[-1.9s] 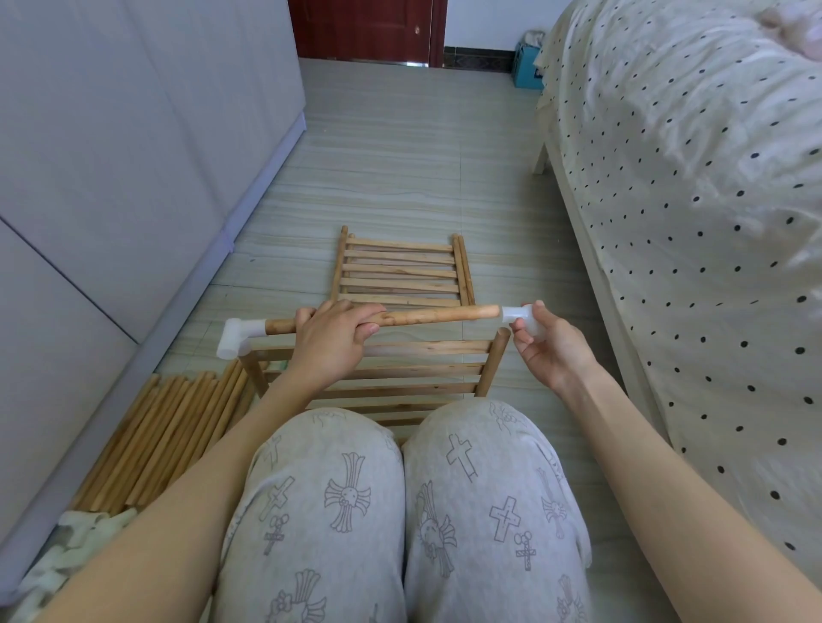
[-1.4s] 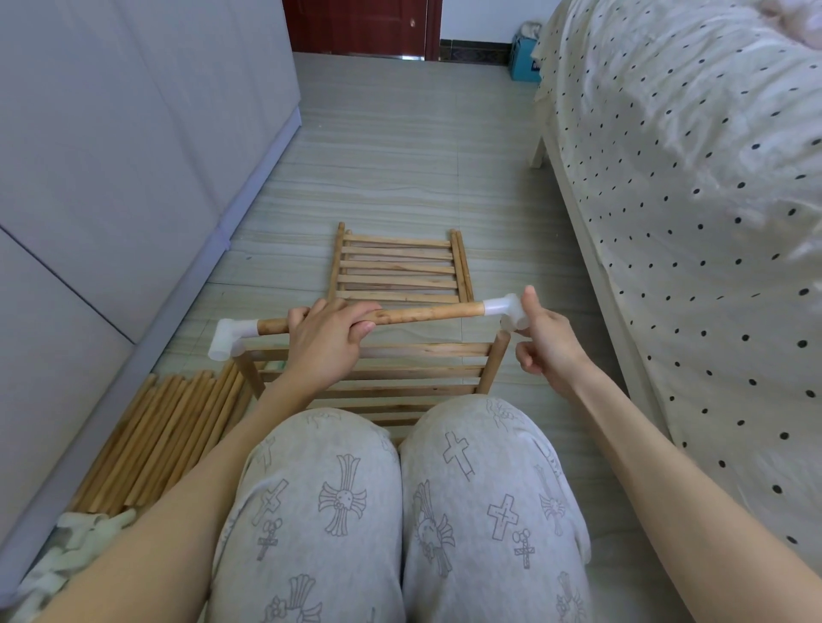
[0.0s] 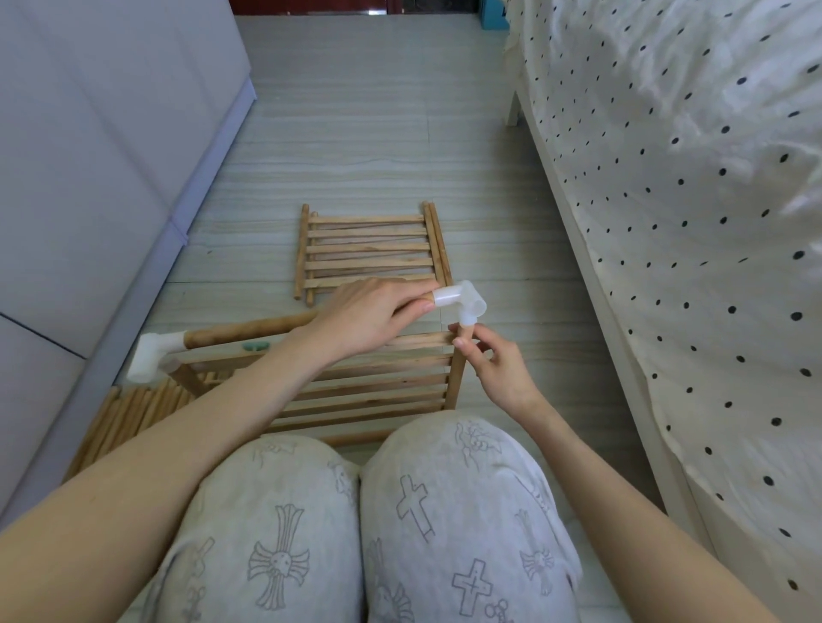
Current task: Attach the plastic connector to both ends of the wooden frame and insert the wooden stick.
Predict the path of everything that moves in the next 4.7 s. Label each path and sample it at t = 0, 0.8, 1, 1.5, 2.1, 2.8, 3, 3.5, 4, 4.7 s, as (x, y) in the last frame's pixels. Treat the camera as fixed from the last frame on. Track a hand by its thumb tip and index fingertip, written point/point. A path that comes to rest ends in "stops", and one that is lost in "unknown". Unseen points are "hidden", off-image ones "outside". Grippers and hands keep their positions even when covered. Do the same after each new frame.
slatted wooden frame: (340, 383) (336, 386) (335, 385) (326, 385) (315, 383) (318, 387) (316, 387) (318, 395) (315, 389) (302, 408)
wooden stick with white end connector: (315, 319) (304, 315) (298, 314) (294, 321) (291, 317) (321, 325) (322, 331) (329, 344) (326, 331) (334, 349)
white plastic connector: (464, 301) (450, 295) (445, 293) (439, 306) (432, 305) (449, 309) (451, 312) (458, 328) (454, 318) (441, 323)
left hand: (435, 299)/(445, 283) (479, 282)/(455, 277) (474, 285)/(454, 283) (469, 317)/(444, 302) (364, 299)/(359, 327) (171, 305)/(208, 335) (184, 327)/(212, 338) (167, 343)/(194, 331) (177, 328)/(197, 337) (177, 347)/(201, 356)
right hand: (453, 336)/(445, 338) (441, 335)/(434, 335) (439, 333)/(431, 333) (436, 332)/(429, 333) (433, 273)/(425, 299) (454, 297)/(441, 310) (457, 303)/(445, 315) (459, 317)/(451, 322) (470, 321)/(454, 313) (200, 342)/(228, 382)

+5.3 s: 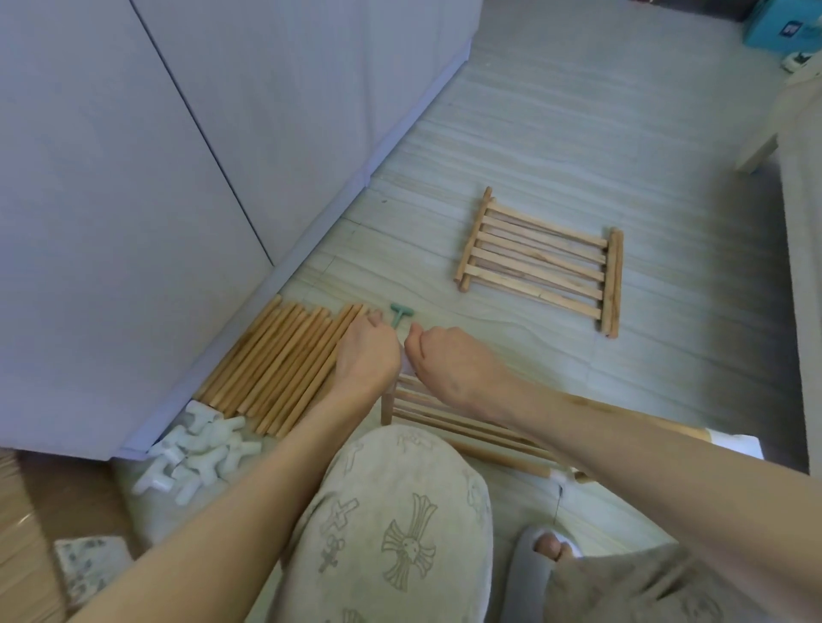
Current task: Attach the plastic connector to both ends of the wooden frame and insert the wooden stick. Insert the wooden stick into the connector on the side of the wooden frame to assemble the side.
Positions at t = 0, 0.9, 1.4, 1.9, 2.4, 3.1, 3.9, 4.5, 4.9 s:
slatted wooden frame: (488, 426) (526, 377) (513, 400) (518, 404) (515, 379) (513, 369) stops
wooden stick with white end connector: (559, 399) (555, 301) (532, 329) (533, 326) (532, 306) (532, 318) stops
white plastic connector: (737, 446) (670, 330) (607, 354) (607, 352) (605, 329) (607, 347) stops
left hand: (363, 316)/(375, 322) (439, 258)/(449, 273) (461, 303)/(463, 306) (447, 375)/(440, 361) (452, 351)/(441, 332) (294, 374)/(290, 347) (267, 343)/(244, 332) (284, 351)/(259, 329) (296, 323)/(282, 308)
right hand: (414, 342)/(406, 311) (527, 294)/(517, 278) (515, 328)/(511, 312) (582, 428)/(608, 405) (564, 398)/(582, 377) (386, 391)/(382, 367) (380, 412)/(380, 370) stops

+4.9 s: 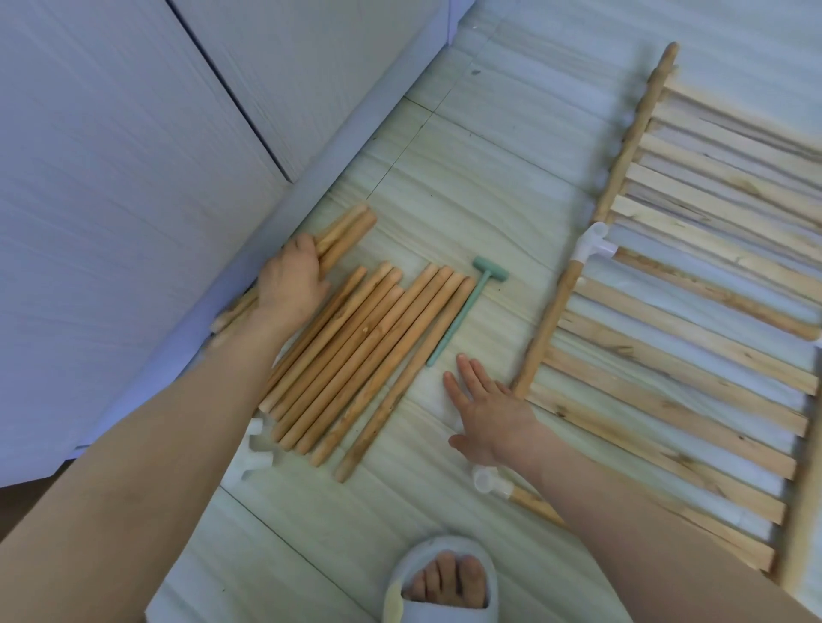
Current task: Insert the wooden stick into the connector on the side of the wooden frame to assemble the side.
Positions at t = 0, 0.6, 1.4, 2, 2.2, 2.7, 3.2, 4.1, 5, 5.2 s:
round wooden stick: (298, 267) (558, 356) (766, 455) outside outside outside outside outside stops
round wooden stick: (302, 276) (572, 362) (816, 453) (655, 466) (645, 464) (633, 463) (648, 461) (767, 408) (802, 192) (771, 181)
round wooden stick: (290, 267) (503, 343) (632, 396) (565, 412) (554, 404) (546, 409) (546, 406) (620, 359) (507, 382) (507, 382)
round wooden stick: (288, 267) (514, 338) (633, 380) (570, 399) (562, 396) (552, 407) (551, 406) (607, 357) (503, 375) (503, 377)
left hand: (326, 277)/(305, 251) (551, 332)/(541, 309) (687, 366)/(690, 343) (602, 382)/(586, 372) (590, 379)/(576, 365) (585, 390)/(567, 376) (580, 377)/(575, 379) (653, 330)/(654, 330) (543, 359)/(525, 350) (541, 357)/(523, 350)
right hand: (447, 429)/(442, 365) (639, 451)/(642, 390) (656, 443)/(628, 442) outside outside outside outside (660, 421)/(648, 415) (680, 209)/(676, 212) (654, 210)/(658, 213)

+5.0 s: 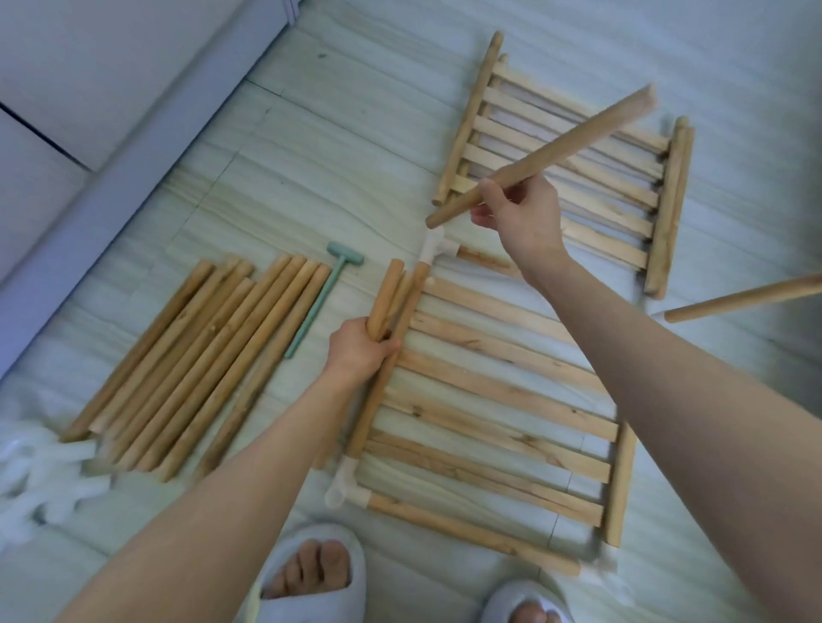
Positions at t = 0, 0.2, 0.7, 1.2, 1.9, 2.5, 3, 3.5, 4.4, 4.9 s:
round wooden stick: (539, 159) (511, 150) (473, 154) (504, 143) stops
round wooden stick: (369, 364) (368, 364) (369, 365) (404, 322) (456, 432) (425, 455) (313, 537) (342, 500) stops
round wooden stick: (363, 357) (363, 360) (366, 361) (397, 322) (370, 424) (296, 488) (276, 511) (252, 506) hidden outside
left hand: (398, 337)/(386, 330) (397, 335)/(384, 330) (395, 336)/(385, 332) (416, 294)/(405, 298) (411, 330)/(423, 311) (333, 426)/(356, 414) (323, 441)/(352, 429) (303, 419)/(334, 389) unknown
right hand: (487, 183)/(490, 187) (464, 185)/(473, 188) (440, 191)/(456, 181) (458, 266)/(449, 264) (400, 444)/(410, 443) (370, 451)/(360, 447) (336, 474)/(334, 443) (365, 472)/(361, 483) outside/(493, 597) (678, 545)/(694, 556)

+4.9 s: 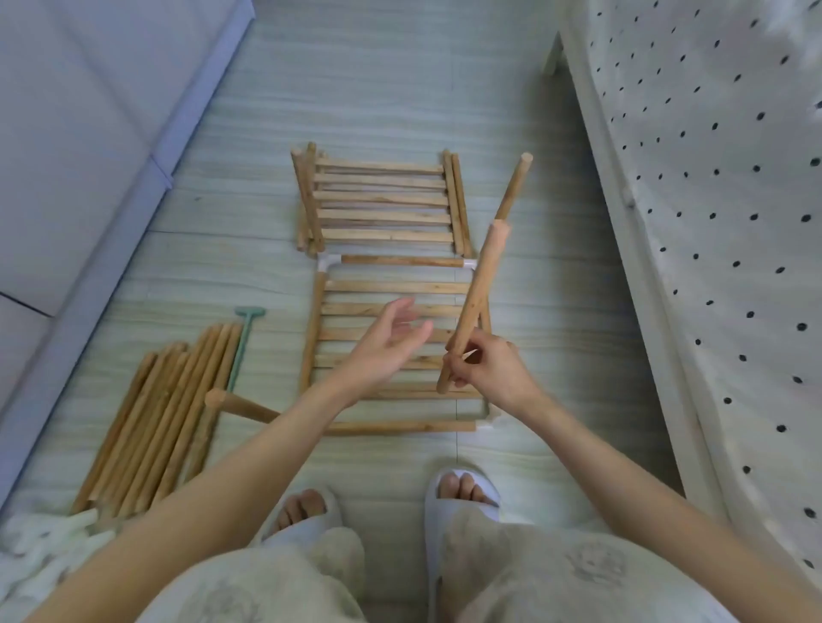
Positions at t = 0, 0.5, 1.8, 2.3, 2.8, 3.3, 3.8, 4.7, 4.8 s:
round wooden stick: (247, 409) (247, 409) (247, 409) (247, 409) (247, 409) (244, 383) stops
round wooden stick: (473, 306) (563, 348) (528, 394) (530, 388) (525, 394) stops
left hand: (432, 326)/(422, 300) (397, 429)/(399, 380) (405, 418)/(413, 389) (391, 421)/(403, 391) (287, 420)/(274, 416) (262, 350)/(276, 384) (257, 352)/(269, 381) (245, 344)/(266, 379) (248, 346)/(261, 380)
right hand: (445, 359)/(448, 358) (505, 366)/(507, 363) (494, 398)/(500, 406) (491, 394)/(494, 402) (411, 419)/(412, 419) (365, 441)/(353, 400) stops

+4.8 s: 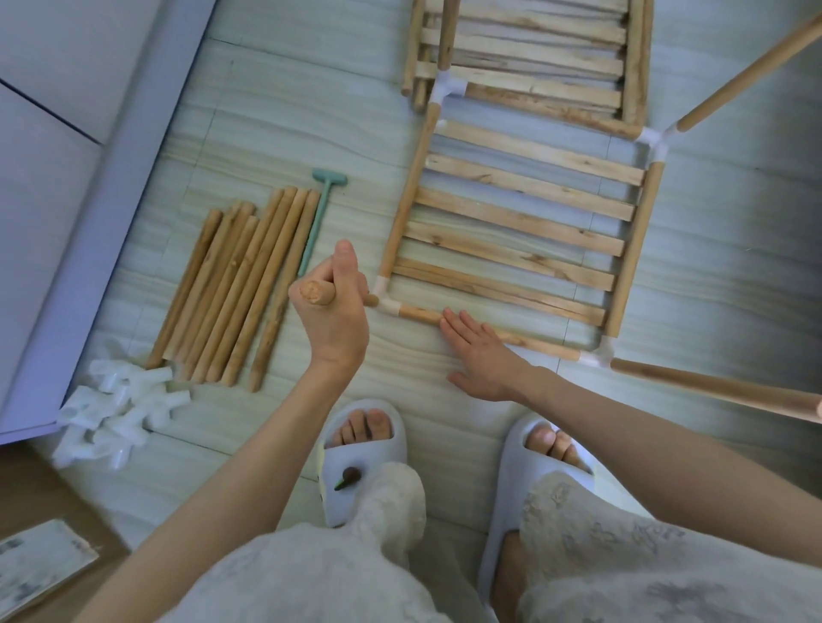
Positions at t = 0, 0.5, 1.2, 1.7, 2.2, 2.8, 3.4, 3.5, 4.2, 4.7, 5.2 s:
round wooden stick: (335, 294) (333, 294) (343, 275) (354, 289) stops
white plastic connector: (163, 405) (163, 405) (163, 405) (163, 405) (189, 401) (165, 323) (272, 234) (272, 239) (289, 218) (329, 250) (332, 248)
left hand: (344, 240)/(358, 292) (345, 244)/(358, 292) (365, 245)/(363, 294) (213, 391)/(192, 366) (193, 401)/(179, 389) (157, 334)/(154, 303) (264, 219)/(260, 235) (267, 222)/(260, 243) (264, 214)/(275, 204) (286, 273)/(294, 209) (317, 267)/(294, 237)
right hand: (447, 370)/(441, 314) (449, 363)/(442, 312) (440, 372)/(431, 329) (300, 373)/(296, 342) (312, 386)/(318, 357) (287, 355)/(323, 369) (366, 298)/(357, 257) (364, 299)/(352, 258) (353, 242)/(329, 265) (358, 246)/(360, 234) (345, 237)/(350, 211)

